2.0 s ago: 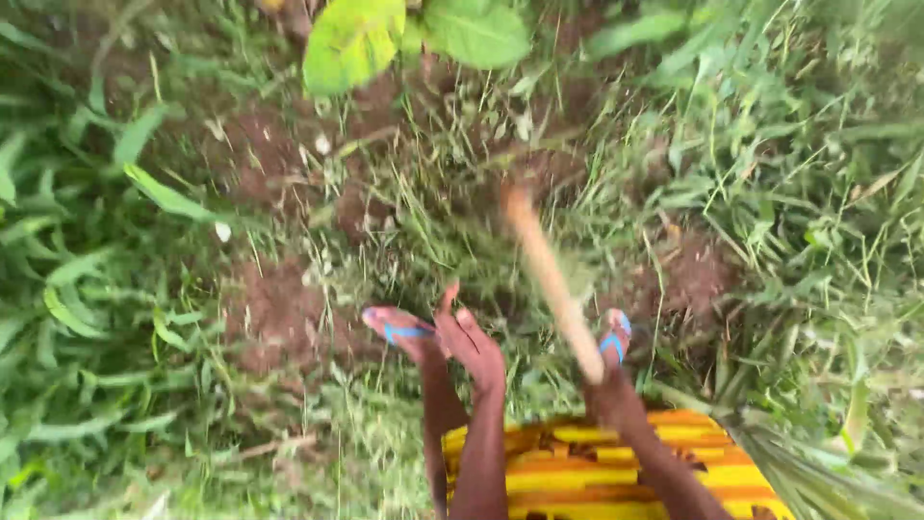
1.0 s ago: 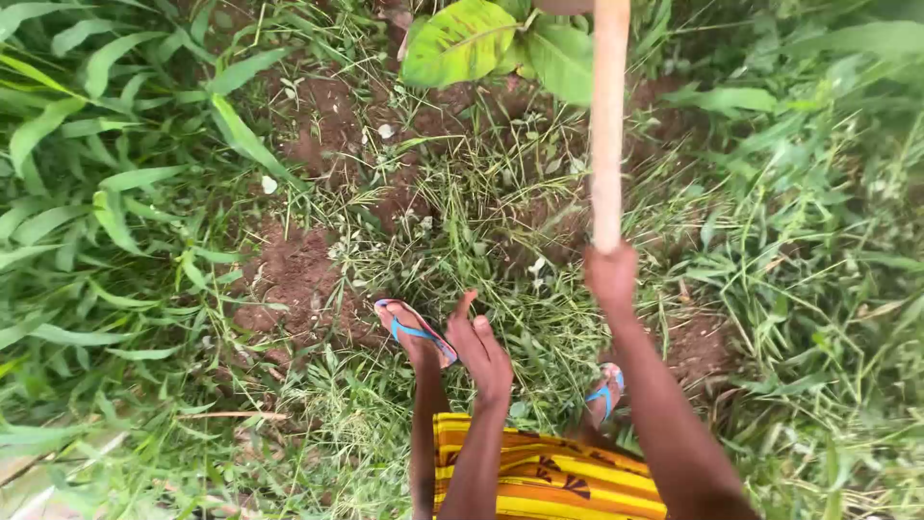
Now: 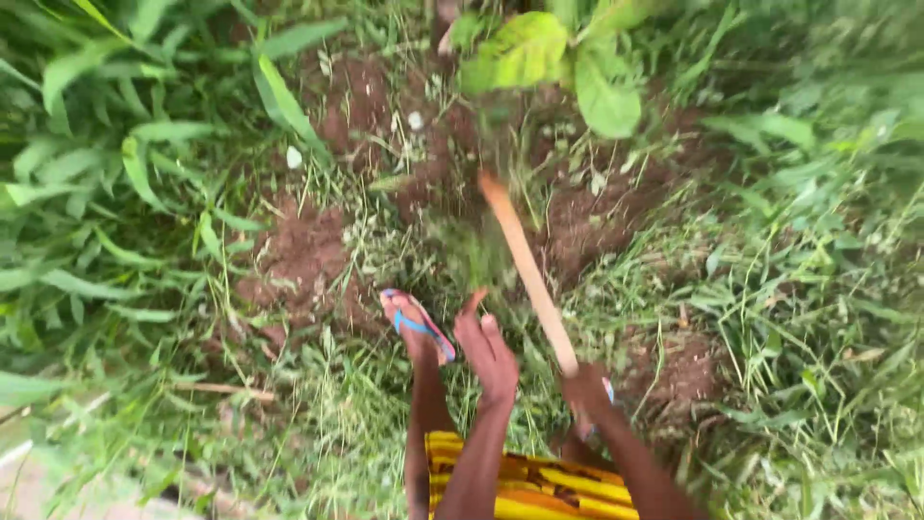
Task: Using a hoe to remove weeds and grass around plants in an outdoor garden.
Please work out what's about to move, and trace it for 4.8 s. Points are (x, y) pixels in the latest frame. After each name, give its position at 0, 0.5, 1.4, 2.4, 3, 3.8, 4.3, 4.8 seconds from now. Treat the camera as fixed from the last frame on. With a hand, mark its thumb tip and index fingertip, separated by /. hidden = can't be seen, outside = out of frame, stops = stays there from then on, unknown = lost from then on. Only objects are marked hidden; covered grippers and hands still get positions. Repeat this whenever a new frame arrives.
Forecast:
wooden-handled hoe: (527, 270) (516, 120) (570, 247) (549, 235) (461, 168) (523, 175) (547, 335) (424, 224)
left hand: (487, 316)/(483, 293) (488, 317)/(480, 294) (471, 316)/(468, 298) (484, 320)/(481, 302) (483, 318)/(477, 300) (472, 321)/(465, 302) (478, 316)/(469, 297) (451, 328)/(446, 309)
right hand: (560, 373)/(566, 375) (548, 252)/(552, 260) (600, 380)/(603, 383) (594, 386)/(596, 386) (509, 295)/(515, 292) (561, 310)/(569, 312) (593, 444)/(614, 448) (490, 324)/(503, 310)

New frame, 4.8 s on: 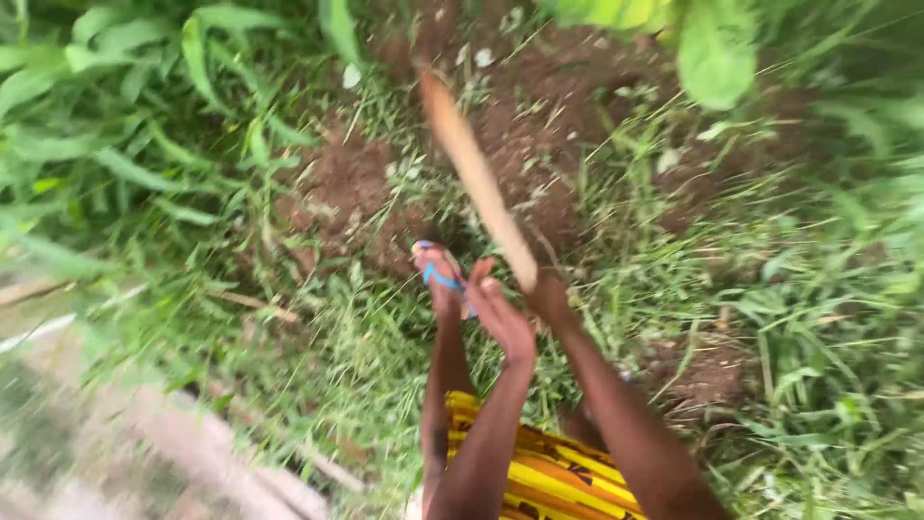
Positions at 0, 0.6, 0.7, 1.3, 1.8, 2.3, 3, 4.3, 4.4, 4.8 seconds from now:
wooden-handled hoe: (474, 170) (521, 93) (565, 114) (616, 252) (675, 204) (656, 315) (638, 331) outside outside outside
left hand: (489, 281)/(486, 261) (509, 273)/(503, 254) (517, 274)/(510, 255) (559, 269)/(554, 252) (582, 277)/(575, 258) (610, 299)/(607, 284) (571, 290)/(565, 278) (344, 3)/(364, 17) outside outside
right hand: (522, 285)/(537, 275) (594, 236)/(603, 228) (627, 240)/(641, 241) (650, 370)/(668, 365) (660, 308)/(684, 308) (633, 426)/(637, 440) (643, 471)/(653, 465) (530, 88)/(548, 97) (528, 13)/(545, 21) outside

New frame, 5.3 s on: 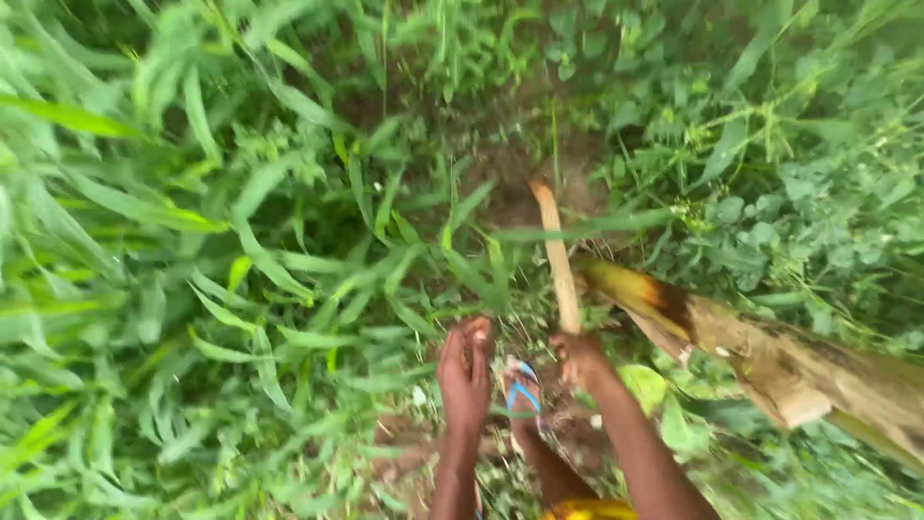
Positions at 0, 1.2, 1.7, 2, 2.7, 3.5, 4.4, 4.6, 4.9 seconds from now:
wooden-handled hoe: (557, 256) (513, 219) (565, 152) (552, 284) (555, 293) (552, 287) (547, 271) (520, 314) (537, 293)
left hand: (479, 334)/(482, 324) (499, 333)/(505, 324) (492, 319)/(497, 312) (513, 320)/(519, 314) (509, 334)/(512, 325) (472, 429)/(479, 416) (544, 446)/(547, 432) (533, 443)/(535, 427) (513, 431)/(518, 417)
right hand: (555, 330)/(554, 336) (510, 303)/(521, 306) (549, 256)/(556, 270) (540, 355)/(544, 352) (548, 368)/(549, 376) (566, 381)/(574, 383) (561, 364)/(565, 368) (539, 391)/(543, 389) (560, 391)/(563, 395)

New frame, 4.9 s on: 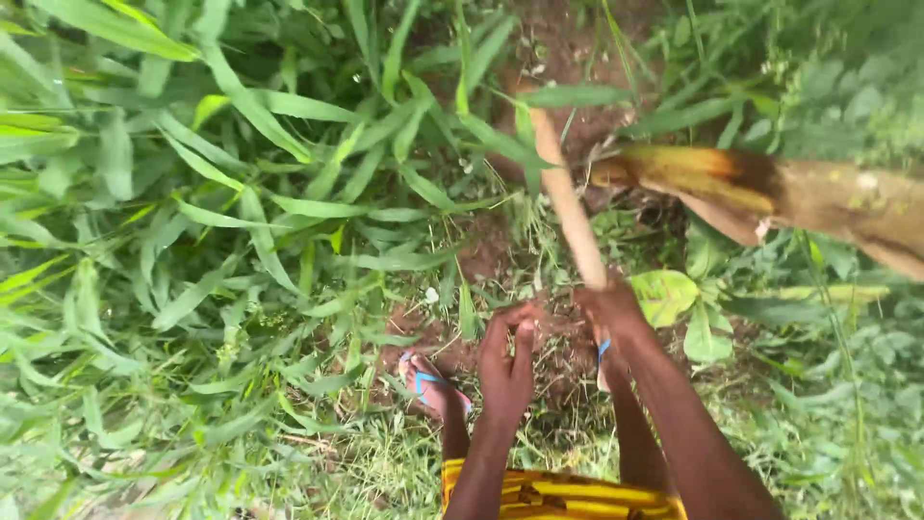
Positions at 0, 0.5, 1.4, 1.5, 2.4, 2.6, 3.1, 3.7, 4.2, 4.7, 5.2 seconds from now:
wooden-handled hoe: (559, 185) (536, 205) (566, 244) (564, 147) (571, 184) (554, 321) (580, 219) (548, 225) (566, 345) (572, 107) (543, 208)
left hand: (524, 319)/(530, 307) (503, 281)/(510, 268) (489, 308)/(494, 293) (490, 315)/(494, 300) (479, 330)/(481, 314) (468, 327)/(470, 309) (513, 343)/(514, 324) (506, 347)/(508, 328) (501, 361)/(502, 342) (475, 350)/(478, 333) (351, 315)/(353, 290)
right hand: (575, 291)/(579, 295) (549, 282)/(556, 279) (580, 318)/(581, 323) (577, 276)/(583, 286) (558, 339)/(566, 342) (553, 414)/(559, 413) (582, 329)/(594, 332) (568, 337)/(579, 336) (591, 440)/(595, 451) (548, 214)/(556, 220) (543, 301)/(536, 306)

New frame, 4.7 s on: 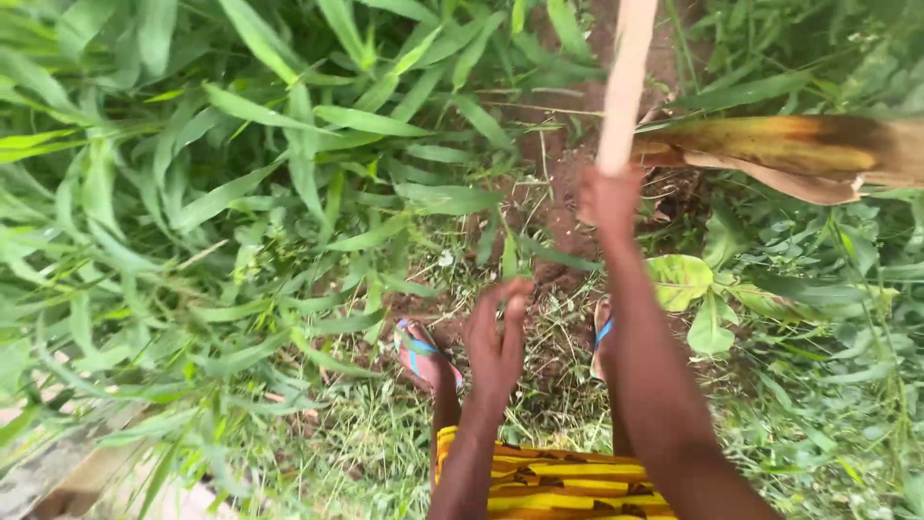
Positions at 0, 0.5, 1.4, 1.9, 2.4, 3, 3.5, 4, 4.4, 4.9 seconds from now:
wooden-handled hoe: (628, 72) (575, 179) (674, 58) (580, 167) (418, 153) outside (601, 11) outside outside outside
left hand: (517, 300)/(520, 284) (402, 240)/(404, 215) (344, 260)/(322, 197) (279, 191)/(265, 119) (329, 180)/(321, 111) (501, 131)/(510, 105) outside outside outside outside
right hand: (584, 183)/(591, 191) (563, 274)/(555, 279) (574, 177)/(575, 186) (534, 245)/(524, 251) (406, 241)/(386, 241) (637, 149)/(620, 149) (561, 122)/(566, 119) outside (533, 83)/(533, 81) (524, 72)/(529, 64)

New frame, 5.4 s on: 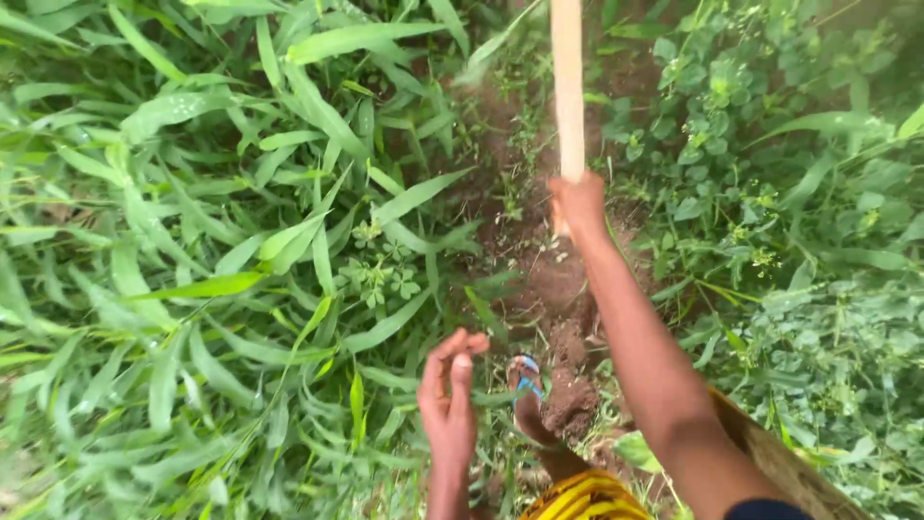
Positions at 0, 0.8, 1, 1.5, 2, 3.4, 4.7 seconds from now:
wooden-handled hoe: (569, 84) (580, 73) (559, 221) (591, 34) (520, 133) (506, 269) (547, 307)
left hand: (464, 354)/(464, 331) (536, 344)/(538, 322) (545, 350)/(549, 329) (543, 330)/(544, 310) (515, 336)/(513, 316) (492, 356)/(492, 334) (496, 375)/(495, 353)
right hand: (550, 187)/(554, 187) (568, 206)/(573, 209) (560, 290)/(587, 272) (552, 156)/(558, 156) (523, 235)/(528, 237) (533, 350)/(537, 349) (555, 384)/(557, 383)

